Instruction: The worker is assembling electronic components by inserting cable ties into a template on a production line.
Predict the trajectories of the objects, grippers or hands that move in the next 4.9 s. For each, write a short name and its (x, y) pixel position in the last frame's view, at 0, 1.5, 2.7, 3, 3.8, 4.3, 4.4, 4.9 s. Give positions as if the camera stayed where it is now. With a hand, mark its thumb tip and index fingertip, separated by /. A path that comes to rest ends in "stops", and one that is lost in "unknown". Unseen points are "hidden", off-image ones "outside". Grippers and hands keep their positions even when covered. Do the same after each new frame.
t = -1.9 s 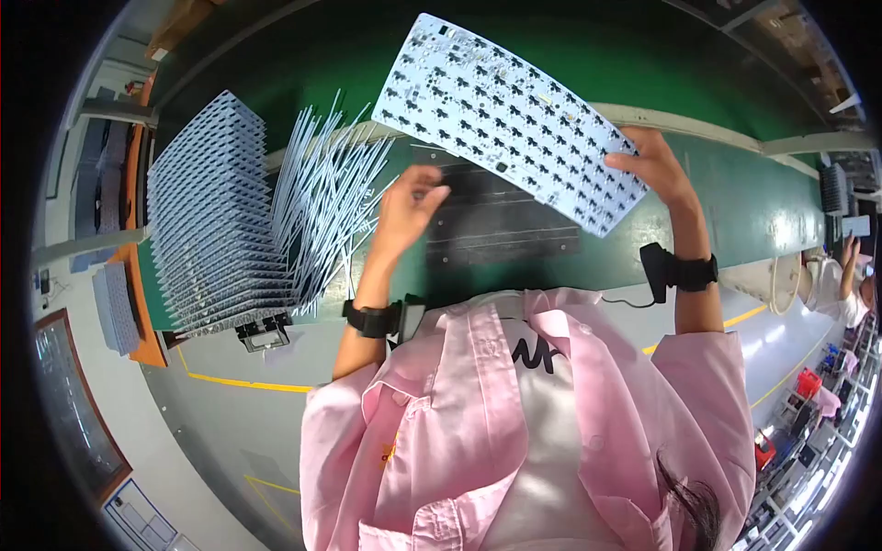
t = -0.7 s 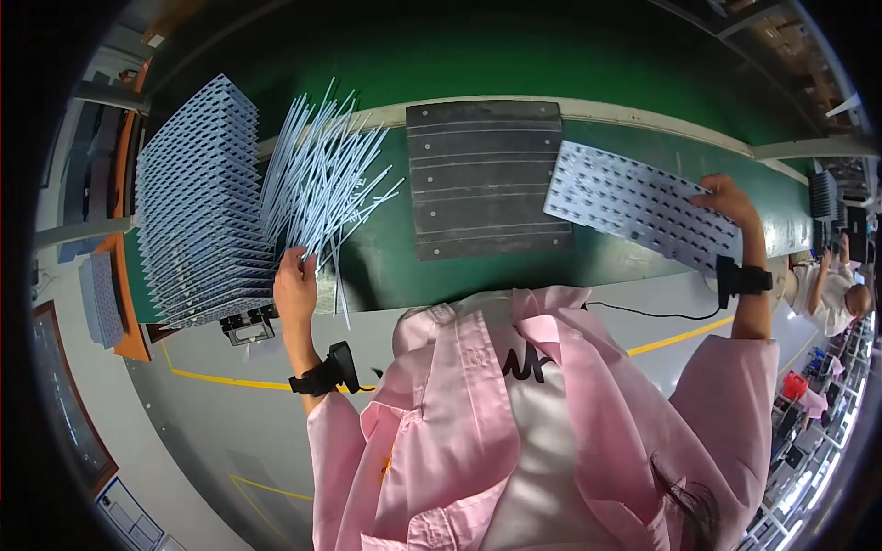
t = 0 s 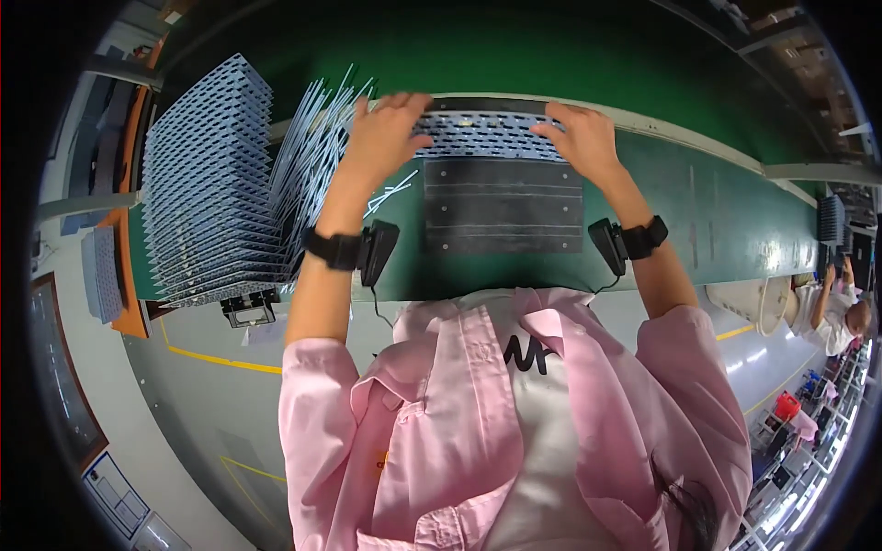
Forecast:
white keyboard circuit board: (482, 135) (482, 147) (476, 56) (557, 58) stops
white keyboard circuit board: hidden hidden (213, 296) (214, 290) (242, 286) (635, 172) (649, 180) (492, 128)
left hand: (423, 128)/(425, 95) (423, 146)/(425, 133) (205, 307)/(189, 287) (205, 309)/(192, 289) (201, 306)/(202, 298) (514, 152)/(527, 116) (424, 186)/(423, 151) (377, 170)/(371, 134)
right hand: (534, 128)/(553, 120) (537, 145)/(552, 144) (520, 25)/(528, 20) (599, 32)/(598, 28) (654, 123)/(650, 116) (681, 166)/(690, 169) (692, 168)/(702, 172) (527, 109)/(548, 102)

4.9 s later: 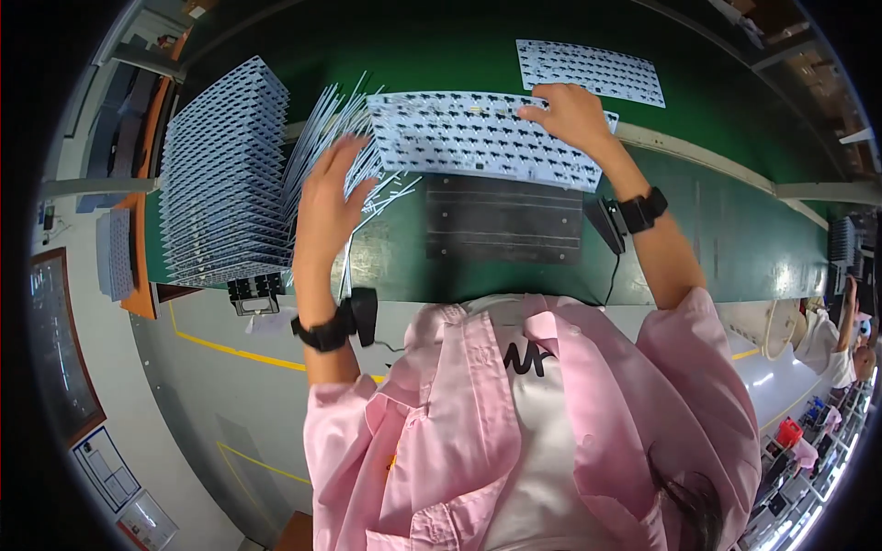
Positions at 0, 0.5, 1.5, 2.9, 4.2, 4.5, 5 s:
white keyboard circuit board: (489, 136) (489, 187) (539, 132) (471, 170) (572, 76) stops
white keyboard circuit board: hidden hidden hidden hidden (257, 255) (524, 194) (556, 202)
left hand: (373, 177)/(367, 142) (432, 181)/(430, 164) (412, 179)/(398, 157) (414, 158)/(415, 146) (211, 275)/(217, 259) (463, 175)/(485, 150) (362, 210)/(361, 185)
right hand: (524, 118)/(546, 111) (537, 179)/(557, 178) (591, 131)/(609, 124) (514, 161)/(527, 148) (572, 109)/(569, 92) (560, 191)/(567, 172) (596, 179)/(600, 172)

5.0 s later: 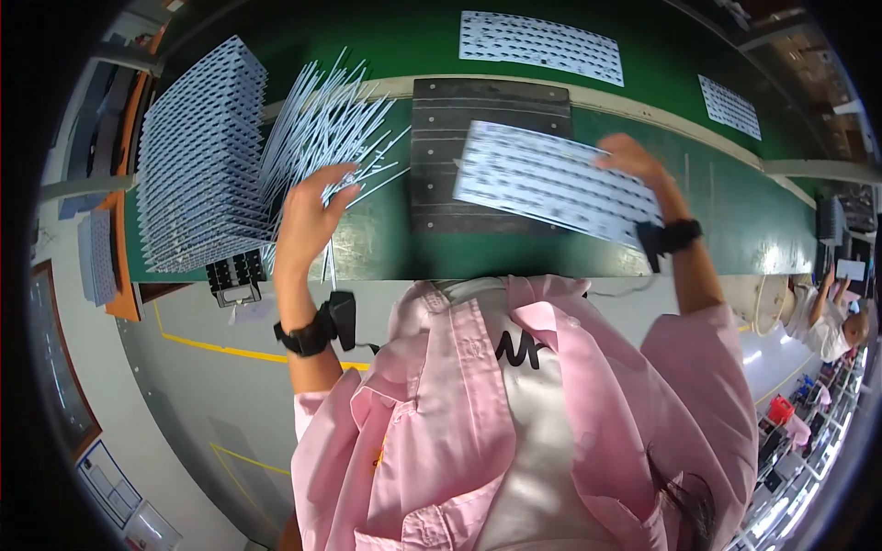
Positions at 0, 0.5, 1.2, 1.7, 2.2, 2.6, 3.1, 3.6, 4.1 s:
white keyboard circuit board: (558, 179) (475, 149) (467, 160) (471, 131) (476, 132) (489, 133) (436, 152) (435, 156) (451, 129)
left hand: (355, 190)/(353, 164) (417, 140)/(416, 124) (412, 155)/(413, 144) (413, 83)/(403, 60) (394, 146)/(399, 150) (272, 236)/(287, 234) (322, 180)/(309, 169) (388, 158)/(383, 148) (391, 119)/(393, 89)
right hand: (599, 156)/(602, 148) (513, 138)/(527, 132) (513, 151)/(528, 150) (496, 95)/(507, 98) (541, 117)/(551, 123) (544, 129)/(566, 126) (490, 141)/(509, 140) (486, 152)/(506, 148) (489, 102)/(505, 92)

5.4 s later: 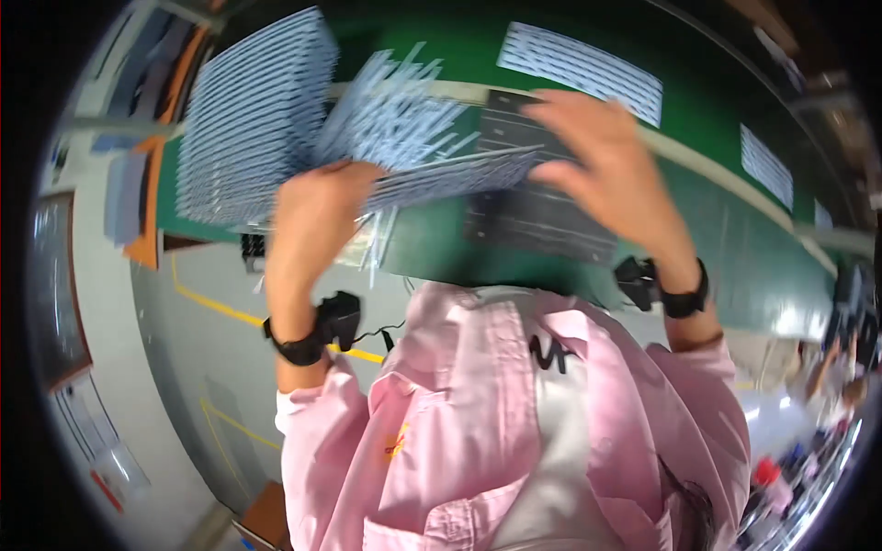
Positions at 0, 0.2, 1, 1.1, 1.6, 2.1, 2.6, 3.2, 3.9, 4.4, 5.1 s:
white keyboard circuit board: (427, 182) (585, 180) (535, 156) (530, 163) (524, 175) (545, 129) (558, 161) (520, 167) (516, 169) (519, 147) (545, 70)
left hand: (365, 191)/(375, 177) (550, 166)/(570, 147) (456, 126)/(461, 88) (468, 133)/(477, 102) (469, 165)/(462, 156) (444, 120)/(429, 92) (445, 153)/(455, 159) (328, 248)/(338, 254) (463, 161)/(458, 147) (457, 112)/(449, 82) (245, 240)/(238, 220)
right hand: (548, 149)/(548, 119) (615, 179)/(628, 165) (569, 155)/(587, 145) (570, 158)/(589, 149) (567, 181)/(583, 181) (589, 128)/(605, 124) (611, 174)/(616, 181) (568, 172)/(587, 171) (560, 173)/(574, 174) (552, 122)/(564, 121) (596, 50)/(604, 48)

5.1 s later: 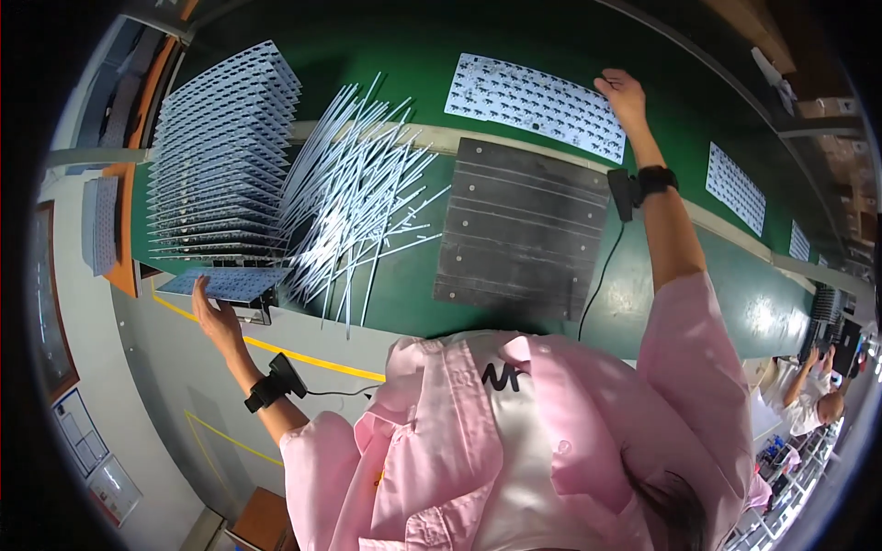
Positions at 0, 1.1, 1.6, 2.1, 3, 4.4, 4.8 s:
white keyboard circuit board: (535, 103) (738, 195) stops
white keyboard circuit board: (223, 282) (646, 259) (490, 192) (492, 211) (496, 186) (518, 198) (472, 212)
left hand: (212, 297)/(203, 276) (363, 270)/(361, 247) (390, 214)/(388, 176) (435, 195)/(431, 185) (440, 155)/(434, 136) (332, 250)/(330, 249) (352, 233)/(345, 205)
right hand: (594, 81)/(603, 78) (687, 255)/(696, 260) (530, 189)/(550, 181) (544, 211)/(564, 207) (538, 174)/(555, 165) (582, 218)/(602, 219) (524, 215)/(544, 212)

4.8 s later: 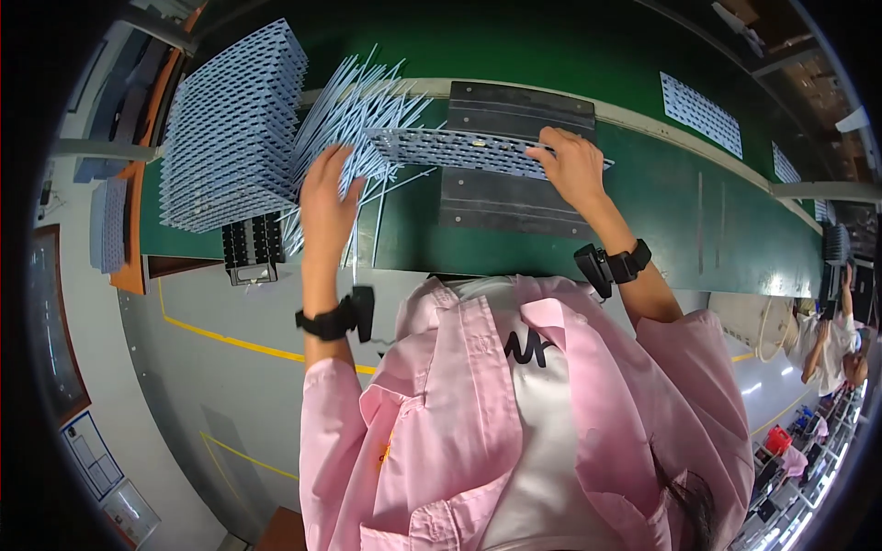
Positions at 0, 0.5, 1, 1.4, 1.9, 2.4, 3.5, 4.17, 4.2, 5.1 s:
white keyboard circuit board: (480, 152) (481, 159) (482, 148) (488, 130) (487, 37) (564, 62) stops
white keyboard circuit board: hidden hidden hidden hidden (222, 211) (237, 213) (532, 148) (495, 152) stops
left hand: (360, 178)/(353, 148) (415, 152)/(413, 144) (417, 142)/(417, 130) (422, 117)/(426, 93) (218, 219)/(204, 201) (201, 222)/(200, 215) (364, 190)/(359, 170) (443, 135)/(440, 127) stops
right hand: (531, 150)/(551, 146) (530, 158)/(547, 154) (532, 148)/(548, 143) (523, 114)/(533, 106) (537, 42)/(547, 45) (589, 29)/(582, 23) (549, 114)/(568, 118) (531, 144)/(551, 143) (531, 144)/(551, 144) (533, 148)/(553, 152)

